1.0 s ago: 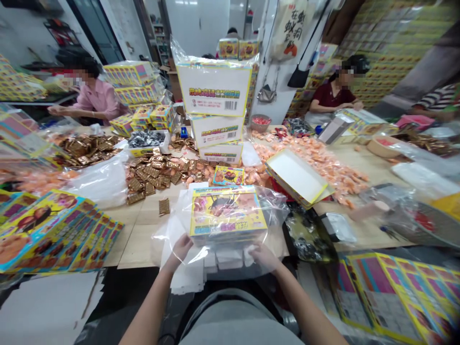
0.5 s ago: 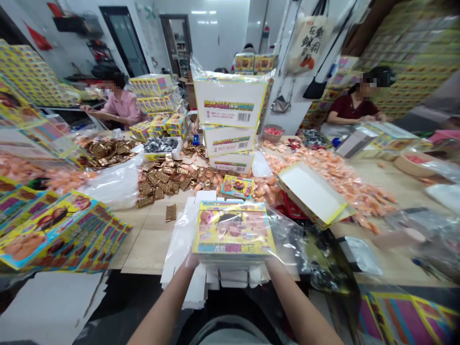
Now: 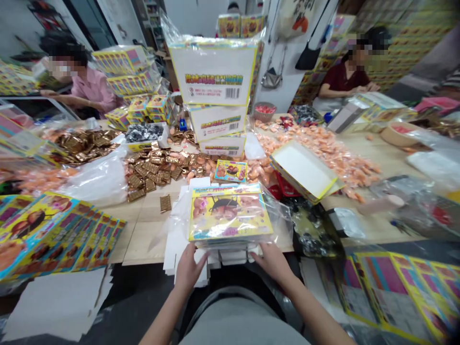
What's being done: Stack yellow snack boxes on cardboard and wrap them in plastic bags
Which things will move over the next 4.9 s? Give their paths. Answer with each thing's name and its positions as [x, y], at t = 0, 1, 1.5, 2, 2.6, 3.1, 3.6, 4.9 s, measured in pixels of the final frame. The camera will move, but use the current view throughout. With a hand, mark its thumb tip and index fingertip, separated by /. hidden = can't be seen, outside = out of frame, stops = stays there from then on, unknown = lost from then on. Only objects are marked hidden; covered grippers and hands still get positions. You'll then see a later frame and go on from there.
stack of yellow snack boxes in a tray: [230, 218] [229, 215] [230, 215] [240, 204] [219, 227] stops
clear plastic bag: [231, 222] [229, 217] [228, 217] [238, 207] [221, 215] [213, 214] [210, 214] [192, 223]
left hand: [205, 255]/[201, 248] [204, 235]/[208, 233] [204, 216]/[210, 215] [191, 184]/[217, 189] [183, 186]/[185, 187] [135, 194]/[134, 191] [137, 167]/[137, 170] [137, 187]/[152, 170]
right hand: [254, 251]/[253, 248] [250, 228]/[245, 225] [247, 212]/[240, 217] [260, 231]/[255, 242] [257, 209]/[262, 198] [283, 179]/[272, 176] [292, 140]/[290, 149] [156, 133]/[154, 144]

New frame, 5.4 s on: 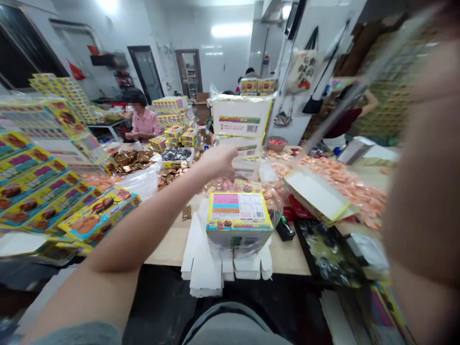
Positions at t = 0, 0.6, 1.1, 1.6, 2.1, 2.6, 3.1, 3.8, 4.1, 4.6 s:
stack of yellow snack boxes in a tray: [239, 218] [237, 218] [241, 211] [239, 216] [237, 215] [235, 216] [233, 214] [223, 210] stops
clear plastic bag: [241, 206] [239, 211] [235, 211] [239, 220] [237, 220] [233, 219] [232, 215] [223, 215] stops
left hand: [233, 172]/[237, 158] [238, 178]/[232, 180] [240, 220]/[238, 221] [235, 250]/[247, 247] [241, 242]/[236, 243] [237, 233]/[233, 236] [237, 232]/[231, 236] [208, 245]/[203, 248] [180, 230]/[180, 231] [181, 234]/[181, 236]

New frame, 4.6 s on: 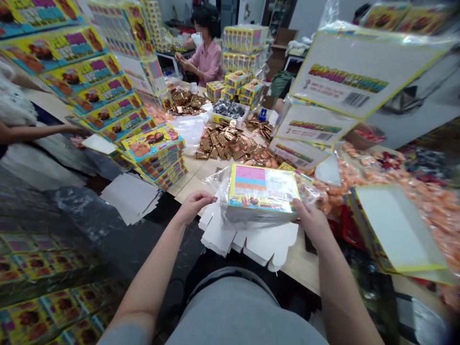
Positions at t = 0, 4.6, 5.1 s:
white cardboard tray with yellow edges: [395, 228] [395, 228] [328, 225]
left hand: [212, 199]/[211, 199] [289, 279]/[293, 278] [186, 215]/[178, 212]

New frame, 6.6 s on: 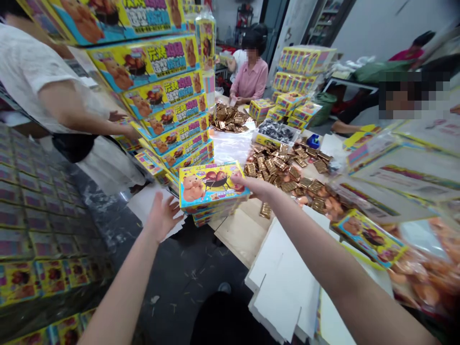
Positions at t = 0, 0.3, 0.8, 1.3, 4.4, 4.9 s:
white cardboard tray with yellow edges: [352, 292] [352, 292] [352, 292] [352, 292] outside [348, 338]
bunch of three yellow snack boxes: [214, 190] [214, 194] [370, 343] [390, 300] [420, 289] [403, 277]
bunch of three yellow snack boxes: [214, 213] [214, 213] [214, 213] [214, 213] [377, 325] [370, 309]
left hand: [163, 194]/[181, 198] [192, 189]/[202, 199] outside/[300, 276] [336, 318]/[324, 277] outside/[311, 297] [315, 311]/[311, 306]

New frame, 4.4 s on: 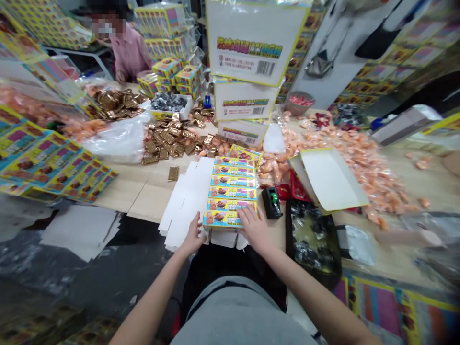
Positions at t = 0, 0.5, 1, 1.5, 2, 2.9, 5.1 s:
white cardboard tray with yellow edges: [229, 226] [229, 226] [236, 227] [229, 222] [228, 226] [211, 203] [212, 212]
bunch of three yellow snack boxes: [234, 172] [234, 171] [233, 172] [229, 169] [230, 171] [237, 179] [218, 182]
bunch of three yellow snack boxes: [231, 206] [231, 201] [231, 202] [230, 199] [230, 203] [204, 171] hidden
left hand: [208, 235]/[200, 215] [207, 222]/[207, 221] [206, 218]/[207, 220] [207, 222]/[209, 222] [199, 224]/[205, 218] [222, 176]/[204, 135] [255, 175]/[242, 114]
right hand: [247, 229]/[241, 212] [243, 228]/[243, 214] [204, 225]/[201, 224] [202, 223]/[202, 228] [205, 229]/[194, 219] [234, 198]/[231, 195] [287, 89]/[291, 89]

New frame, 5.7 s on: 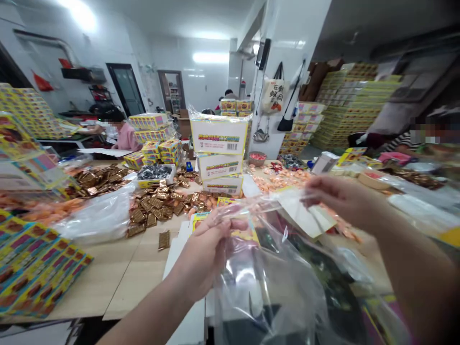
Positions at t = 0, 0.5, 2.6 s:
clear plastic bag: [277, 268] [196, 301] hidden
left hand: [232, 220]/[234, 212] [164, 254]/[157, 241] unknown
right hand: [300, 189]/[299, 192] [204, 232]/[209, 227] unknown

